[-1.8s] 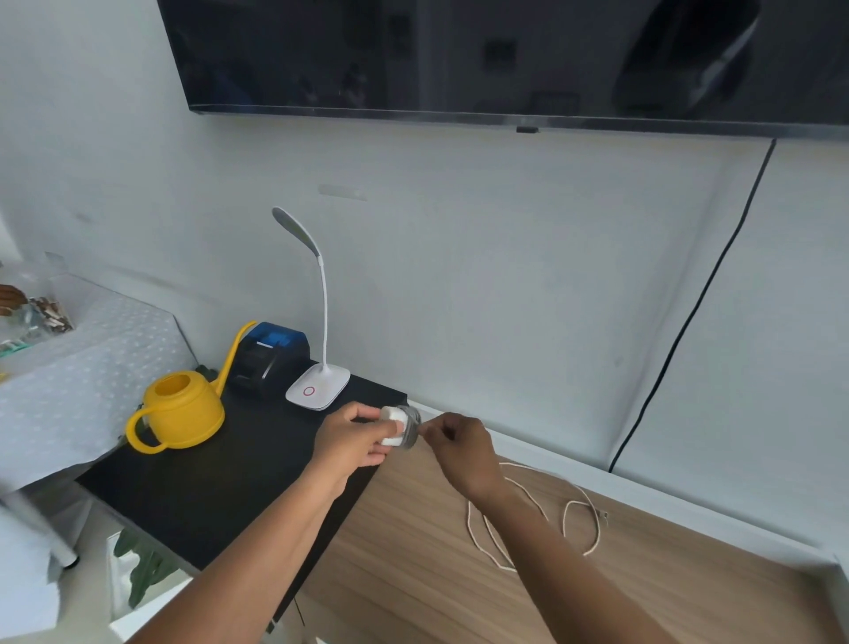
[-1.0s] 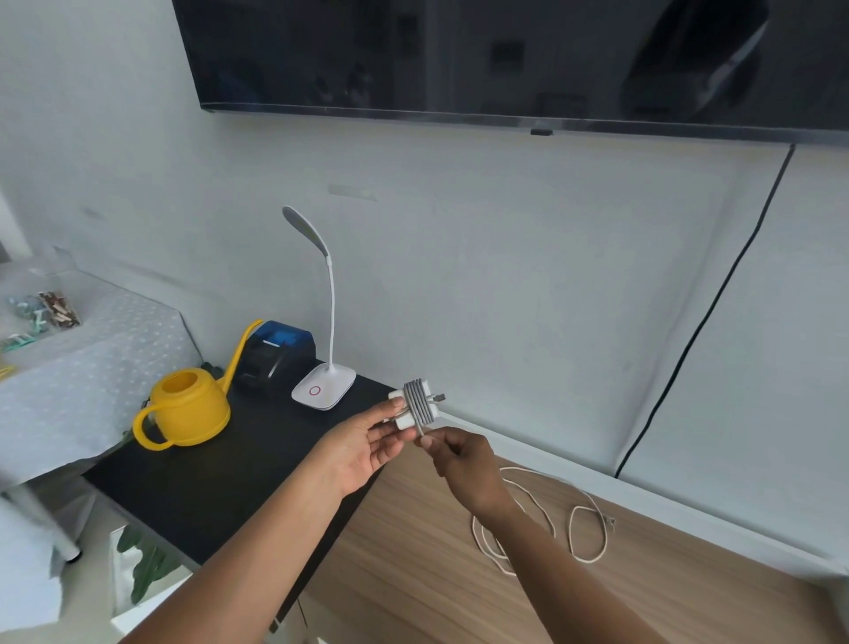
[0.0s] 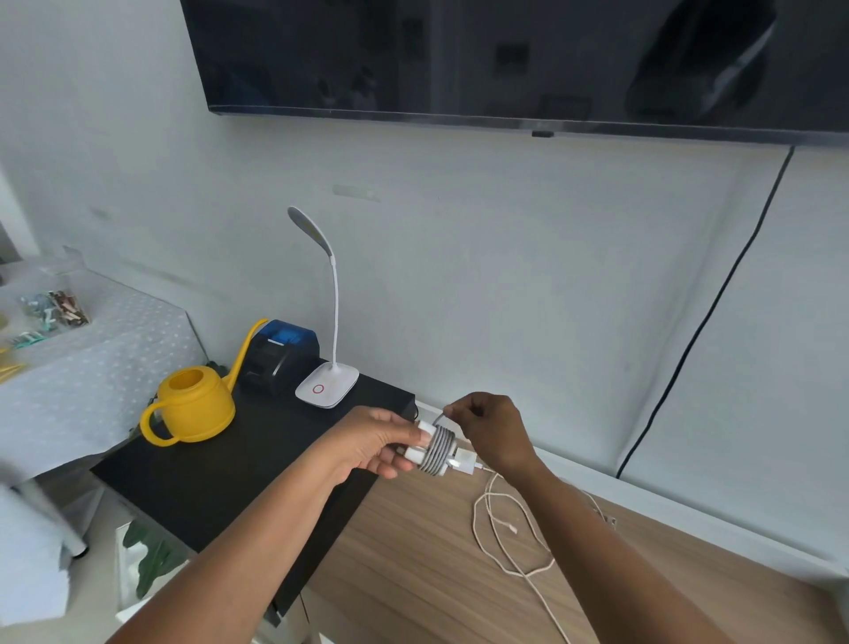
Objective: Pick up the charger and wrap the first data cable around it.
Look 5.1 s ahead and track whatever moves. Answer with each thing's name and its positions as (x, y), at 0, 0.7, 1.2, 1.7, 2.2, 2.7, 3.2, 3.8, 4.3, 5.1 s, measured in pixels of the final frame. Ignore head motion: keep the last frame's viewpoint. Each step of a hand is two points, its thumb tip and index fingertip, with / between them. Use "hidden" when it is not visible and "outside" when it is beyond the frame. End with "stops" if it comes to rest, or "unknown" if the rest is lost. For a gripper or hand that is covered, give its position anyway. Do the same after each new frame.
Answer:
white charger with grey-white cable: (435, 449) (417, 395) (448, 417) (457, 450) (440, 409) (451, 400) (479, 440) (448, 427) (434, 393) (455, 448)
left hand: (430, 436)/(421, 436) (406, 391)/(410, 402) (436, 405)/(439, 419) (453, 433)/(438, 438) (429, 404)/(427, 413) (438, 392)/(440, 403) (468, 422)/(466, 433) (442, 411)/(431, 421) (420, 387)/(426, 398) (444, 429)/(458, 437)
right hand: (447, 405)/(449, 418) (430, 437)/(430, 451) (462, 435)/(465, 458) (464, 403)/(468, 417) (454, 431)/(453, 446) (452, 449)/(451, 464) (487, 437)/(476, 436) (466, 403)/(459, 414) (434, 436)/(430, 451) (471, 429)/(463, 436)

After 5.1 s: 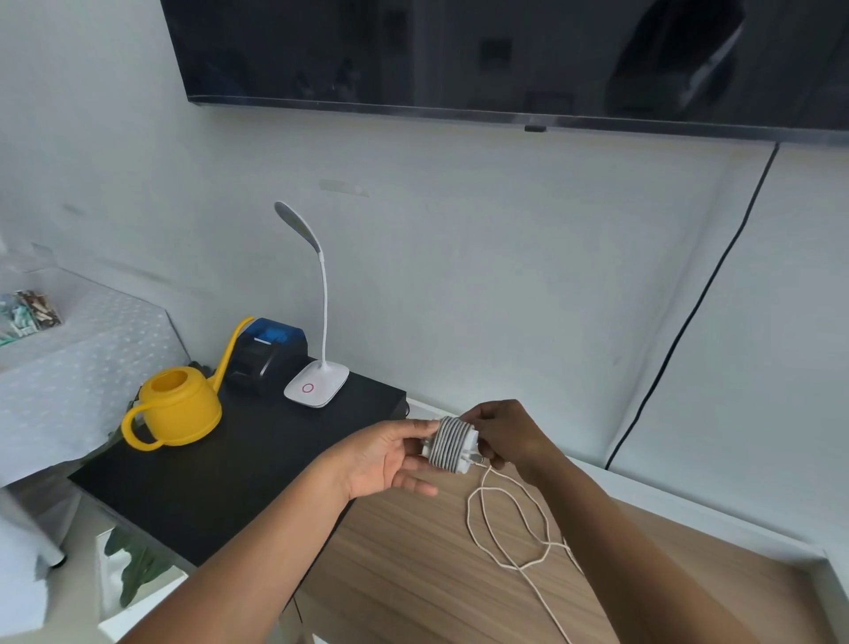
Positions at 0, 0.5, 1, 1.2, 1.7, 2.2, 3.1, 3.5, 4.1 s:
white charger with grey-white cable: (451, 445) (423, 438) (427, 438) (427, 437) (429, 440) (435, 442) (446, 450) (449, 464) (451, 493)
left hand: (441, 427)/(454, 434) (431, 423)/(436, 432) (432, 427)/(439, 427) (433, 430)/(441, 426) (441, 432)/(439, 429) (449, 431)/(445, 431) (465, 444)/(455, 434) (463, 454)/(457, 451) (469, 472)/(461, 485)
right hand: (466, 426)/(459, 433) (451, 417)/(453, 424) (452, 405)/(461, 393) (458, 396)/(455, 394) (455, 406)/(441, 396) (460, 406)/(447, 404) (455, 402)/(447, 402) (465, 414)/(459, 423) (488, 438)/(477, 438)

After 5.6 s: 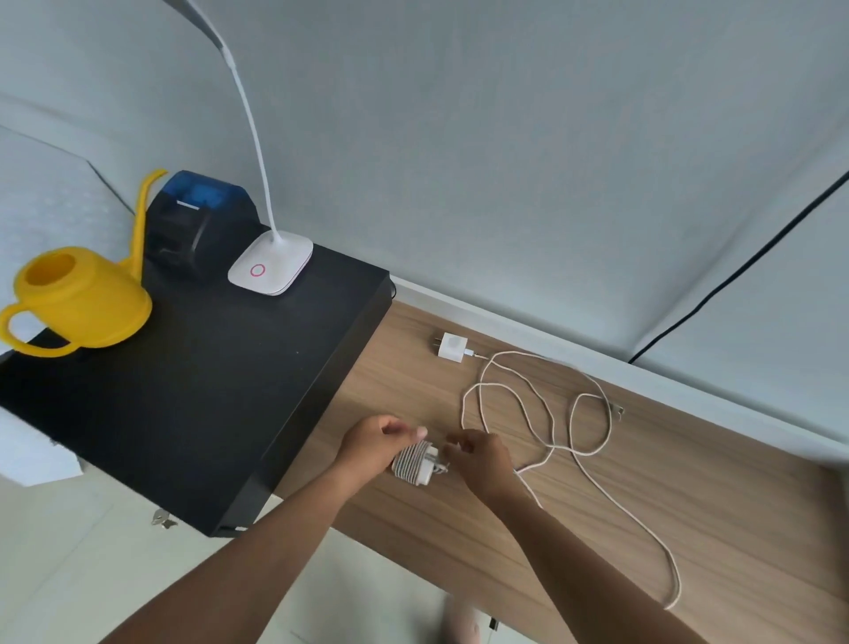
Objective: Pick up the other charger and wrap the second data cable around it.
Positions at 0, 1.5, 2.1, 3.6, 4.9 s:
small white square charger: (452, 347) (445, 341) (418, 337) (410, 301) (361, 283)
long white data cable: (544, 425) (520, 416) (585, 453) (596, 451) (557, 271)
left hand: (427, 432)/(415, 431) (454, 310)/(476, 312) (458, 299)/(448, 332) (443, 252)/(463, 266) (403, 226)/(415, 240)
right hand: (445, 448)/(442, 448) (504, 345)/(483, 343) (540, 263)/(533, 271) (526, 283)/(522, 301) (645, 293)/(633, 300)

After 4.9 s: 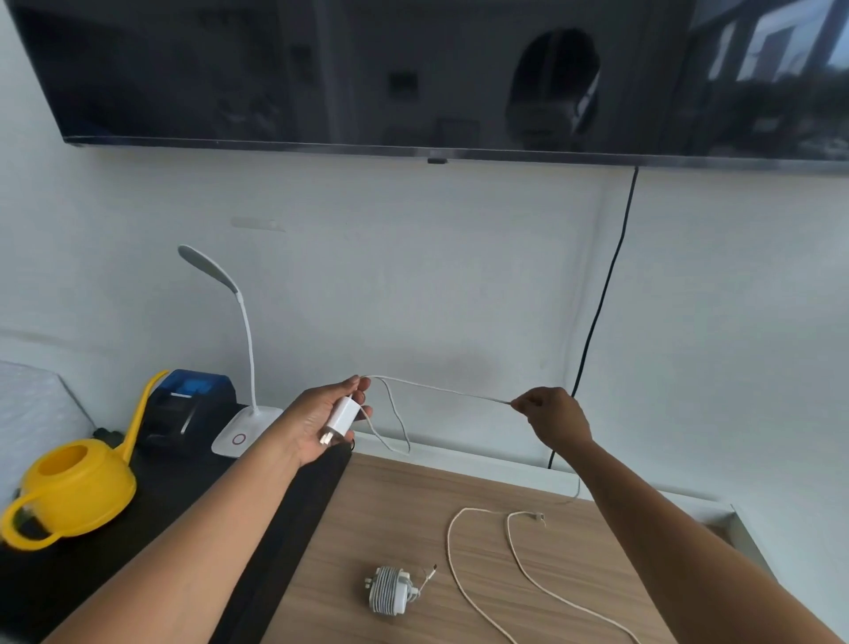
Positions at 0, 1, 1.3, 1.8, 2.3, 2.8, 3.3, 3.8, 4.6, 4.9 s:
small white square charger: (342, 416) (379, 437) (389, 452) (356, 433) (305, 414) (340, 422) (394, 472) (382, 466) (302, 406) (340, 406)
long white data cable: (458, 393) (421, 425) (417, 459) (395, 443) (350, 413) (379, 424) (434, 485) (420, 477) (349, 398) (378, 404)
left hand: (364, 380)/(372, 387) (407, 403)/(413, 411) (425, 419)/(431, 433) (391, 404)/(393, 413) (325, 383)/(333, 387) (359, 388)/(367, 395) (426, 439)/(431, 450) (420, 435)/(422, 446) (316, 374)/(324, 375) (358, 371)/(365, 377)
right hand: (517, 402)/(513, 408) (446, 417)/(435, 436) (437, 411)/(445, 428) (486, 407)/(484, 415) (525, 416)/(520, 423) (469, 441)/(460, 454) (448, 433)/(441, 449) (471, 424)/(472, 432) (512, 415)/(510, 422) (476, 419)/(465, 435)

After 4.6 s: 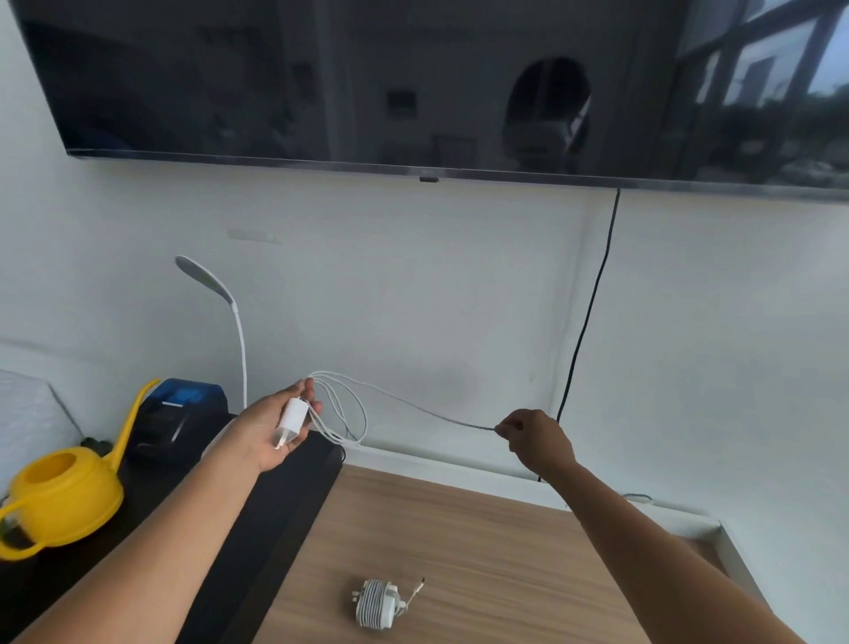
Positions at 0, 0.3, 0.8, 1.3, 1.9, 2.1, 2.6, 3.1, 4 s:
small white square charger: (293, 416) (331, 415) (379, 439) (383, 454) (315, 425) (300, 415) (323, 414) (376, 448) (346, 440)
long white data cable: (340, 408) (368, 414) (410, 453) (419, 470) (364, 431) (349, 414) (362, 412) (410, 451) (392, 451)
left hand: (307, 384)/(315, 385) (349, 381)/(356, 387) (413, 410)/(410, 420) (423, 429)/(422, 439) (345, 398)/(352, 402) (324, 386)/(330, 389) (343, 381)/(349, 387) (405, 414)/(407, 426) (382, 414)/(387, 419)
right hand: (501, 427)/(498, 434) (465, 430)/(453, 446) (438, 407)/(433, 426) (453, 415)/(455, 422) (510, 414)/(504, 420) (525, 416)/(520, 419) (474, 438)/(467, 451) (445, 413)/(436, 437) (497, 421)/(486, 424)

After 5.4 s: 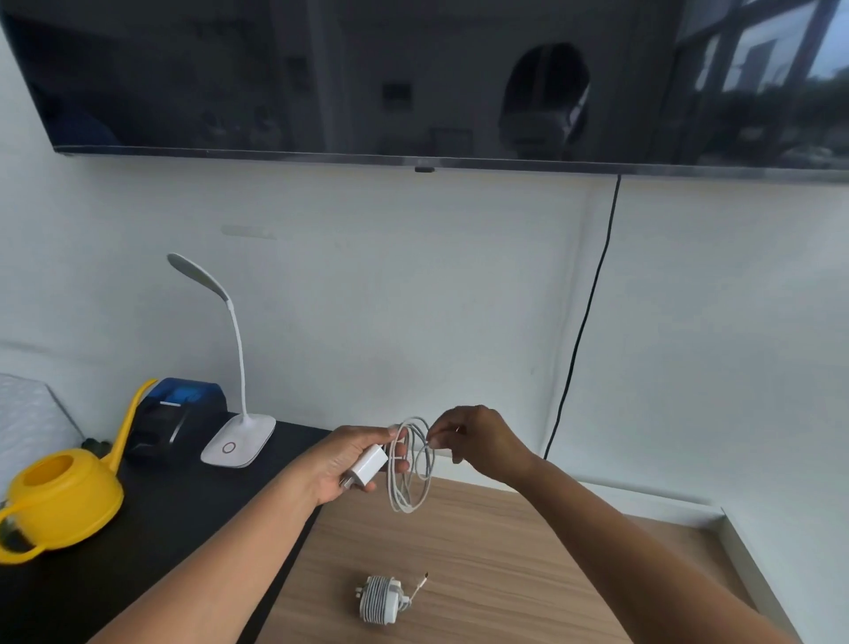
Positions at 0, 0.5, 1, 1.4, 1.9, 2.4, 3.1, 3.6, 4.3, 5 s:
small white square charger: (369, 463) (386, 479) (389, 489) (398, 511) (439, 583) (479, 601) (488, 633) (494, 563) (513, 471) (514, 452)
long white data cable: (411, 465) (429, 486) (428, 500) (439, 527) (481, 576) (509, 585) (517, 598) (534, 606) (543, 596) (546, 583)
left hand: (405, 433)/(411, 441) (423, 450)/(427, 465) (431, 473)/(423, 483) (432, 500)/(431, 503) (481, 565)/(470, 562) (505, 618)/(502, 604) (498, 577)/(502, 605) (491, 568)/(497, 547) (512, 478)/(505, 465) (513, 461)/(506, 445)
right hand: (435, 442)/(430, 443) (435, 447)/(437, 448) (443, 469)/(441, 470) (453, 501)/(445, 493) (494, 555)/(490, 551) (528, 611)/(515, 597) (525, 627)/(511, 604) (517, 524)/(506, 519) (521, 493)/(511, 492) (522, 480)/(526, 505)

